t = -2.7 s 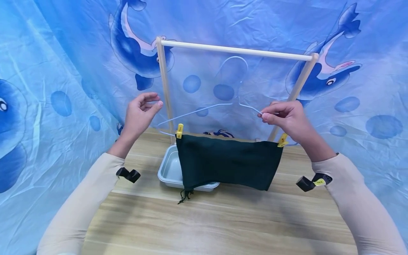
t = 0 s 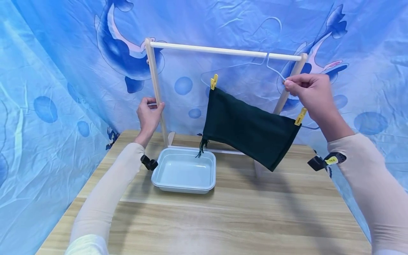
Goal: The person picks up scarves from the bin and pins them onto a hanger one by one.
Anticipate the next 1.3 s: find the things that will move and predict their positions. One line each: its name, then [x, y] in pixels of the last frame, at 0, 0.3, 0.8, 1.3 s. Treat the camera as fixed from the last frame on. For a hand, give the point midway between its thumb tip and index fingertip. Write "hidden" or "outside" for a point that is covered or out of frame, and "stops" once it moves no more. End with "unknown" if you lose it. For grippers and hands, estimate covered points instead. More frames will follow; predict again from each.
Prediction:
right hand: [284, 80] [277, 82] [271, 90] unknown

